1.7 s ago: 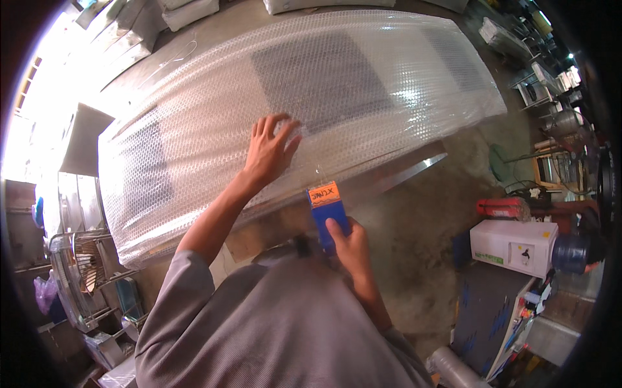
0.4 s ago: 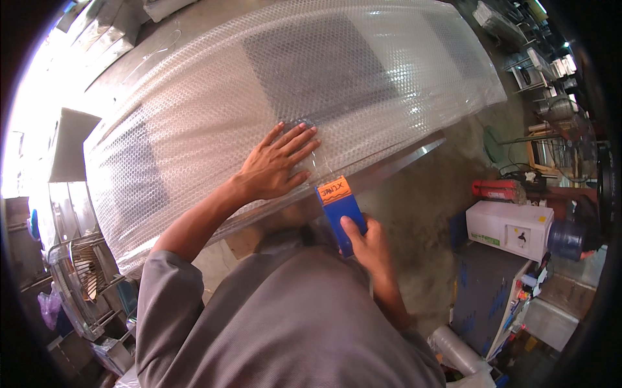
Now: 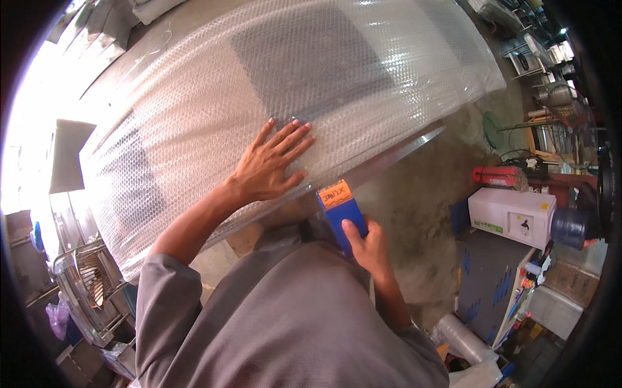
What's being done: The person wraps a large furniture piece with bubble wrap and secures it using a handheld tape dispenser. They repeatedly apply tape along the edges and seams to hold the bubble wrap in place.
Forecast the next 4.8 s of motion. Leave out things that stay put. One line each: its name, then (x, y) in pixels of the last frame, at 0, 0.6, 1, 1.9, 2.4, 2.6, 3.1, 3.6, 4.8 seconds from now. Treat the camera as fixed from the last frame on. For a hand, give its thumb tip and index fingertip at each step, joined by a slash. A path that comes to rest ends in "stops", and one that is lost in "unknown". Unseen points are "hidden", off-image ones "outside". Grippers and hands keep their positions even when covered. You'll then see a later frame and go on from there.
blue and orange tape dispenser: (341, 210) (341, 212) (324, 197) (352, 223) (258, 269) (244, 258) (247, 253) (254, 245) (265, 242)
left hand: (302, 173)/(313, 136) (312, 188)/(307, 139) (312, 190)/(303, 137) (323, 205)/(313, 162) (233, 248)/(237, 244) (195, 187)/(198, 183) (208, 174)/(195, 145) (217, 233)/(224, 209) (221, 236)/(234, 221)
right hand: (345, 222)/(348, 227) (347, 223)/(352, 224) (325, 202)/(325, 189) (353, 235)/(356, 222) (253, 284)/(267, 249) (240, 271)/(254, 263) (242, 264)/(255, 258) (248, 257)/(259, 248) (262, 249)/(276, 246)

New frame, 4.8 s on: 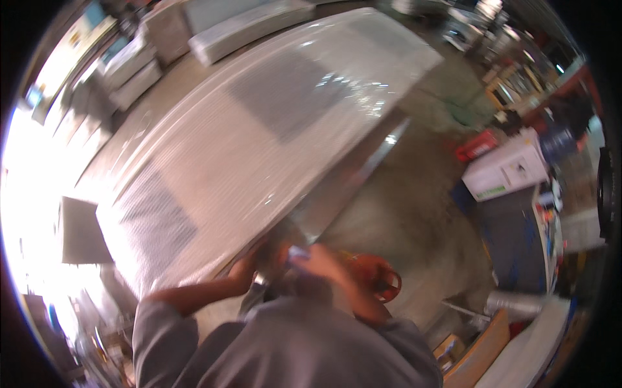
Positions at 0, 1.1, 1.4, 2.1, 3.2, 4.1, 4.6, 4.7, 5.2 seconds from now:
blue and orange tape dispenser: (295, 255) (225, 317) (227, 306) (233, 308) (237, 302) (245, 302) (249, 302) (256, 300) (285, 313)
left hand: (253, 261)/(261, 245) (203, 291)/(211, 287) (177, 249)/(178, 240) (210, 293)/(200, 268) (200, 289)/(200, 268) (208, 292)/(219, 275) (213, 293)/(221, 276) (213, 296)/(222, 281) (189, 318)/(176, 301)
right hand: (295, 260)/(306, 257) (218, 327)/(233, 308) (222, 316)/(239, 309) (229, 319)/(245, 313) (233, 309)/(245, 305) (235, 288)/(252, 286) (244, 305)/(261, 304) (252, 305)/(269, 304) (281, 317)/(292, 316)

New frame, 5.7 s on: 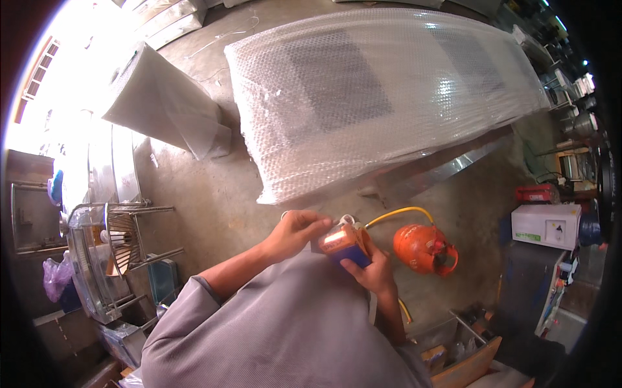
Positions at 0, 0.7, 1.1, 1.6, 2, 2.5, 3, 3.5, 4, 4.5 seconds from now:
blue and orange tape dispenser: (345, 247) (319, 232) (330, 234) (328, 234) (290, 201) (252, 167) (225, 142) (236, 106) (261, 65) (299, 8)
left hand: (327, 222)/(335, 224) (286, 141)/(289, 123) (303, 230)/(328, 206) (310, 219)/(329, 212) (292, 229)/(320, 227) (272, 68)/(296, 52) (259, 22)/(272, 21) (294, 17)/(304, 17) (334, 29)/(329, 28) outside/(303, 9)
right hand: (341, 263)/(359, 232) (316, 235)/(322, 237) (322, 236)/(330, 238) (322, 234)/(338, 247) (284, 241)/(293, 250) (262, 198)/(261, 214) (233, 133)/(223, 147) (249, 102)/(238, 110) (265, 65)/(254, 64) outside/(293, 12)

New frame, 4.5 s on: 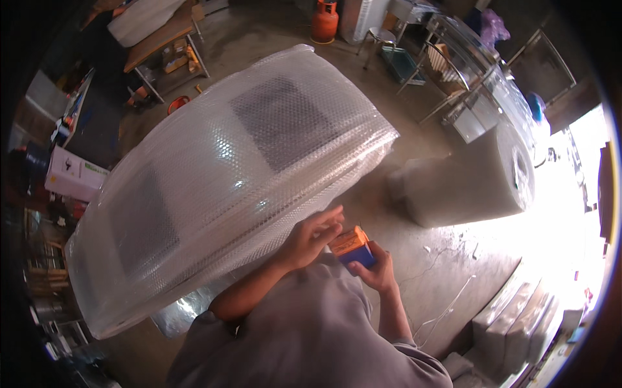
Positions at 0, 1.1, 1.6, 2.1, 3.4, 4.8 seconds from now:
blue and orange tape dispenser: (353, 249) (346, 202) (349, 205) (358, 203) (354, 217) (357, 214)
left hand: (336, 226)/(339, 213) (298, 125)/(290, 116) (322, 206)/(321, 193) (320, 197)/(322, 188) (320, 191)/(322, 194) (322, 186)/(320, 188)
right hand: (349, 262)/(359, 246) (351, 211)/(354, 215) (354, 213)/(356, 217) (361, 208)/(363, 217) (359, 226)/(360, 224) (362, 223)/(362, 221)

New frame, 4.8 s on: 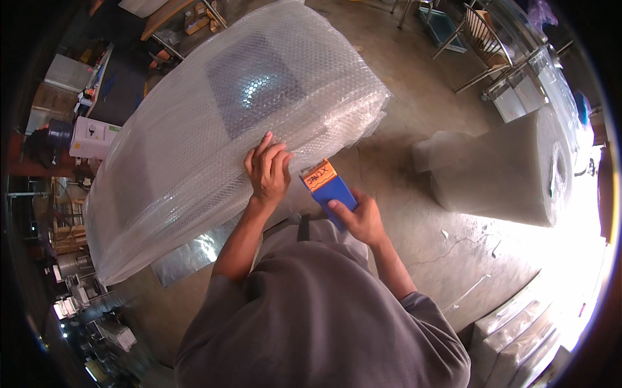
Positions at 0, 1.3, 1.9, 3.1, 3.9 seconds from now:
blue and orange tape dispenser: (328, 190) (327, 194) (325, 193) (326, 184) (320, 231)
left hand: (289, 152)/(286, 155) (297, 164)/(290, 164) (289, 153)/(284, 163) (300, 182)/(318, 168) (291, 210)/(296, 201)
right hand: (328, 203)/(339, 199) (328, 204)/(337, 202) (326, 203)/(334, 199) (327, 182)/(334, 195) (318, 239)/(326, 232)

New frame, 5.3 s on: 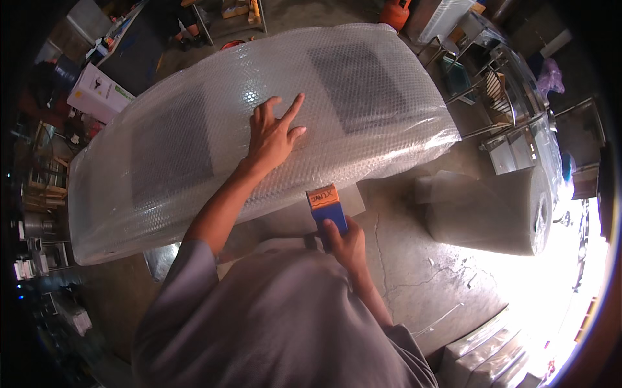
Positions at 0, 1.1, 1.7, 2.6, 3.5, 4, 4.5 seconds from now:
blue and orange tape dispenser: (327, 211) (326, 223) (334, 220) (332, 220) (307, 208) (317, 214) (329, 232)
left hand: (300, 124)/(295, 104) (311, 186)/(314, 162) (299, 201)/(305, 188) (300, 187)/(298, 191) (301, 186)/(302, 188) (313, 224)/(324, 194) (303, 213)/(320, 190)
right hand: (325, 220)/(334, 225) (327, 232)/(331, 232) (335, 231)/(341, 227) (334, 231)/(339, 227) (307, 212)/(309, 214) (315, 214)/(319, 224) (326, 230)/(339, 241)

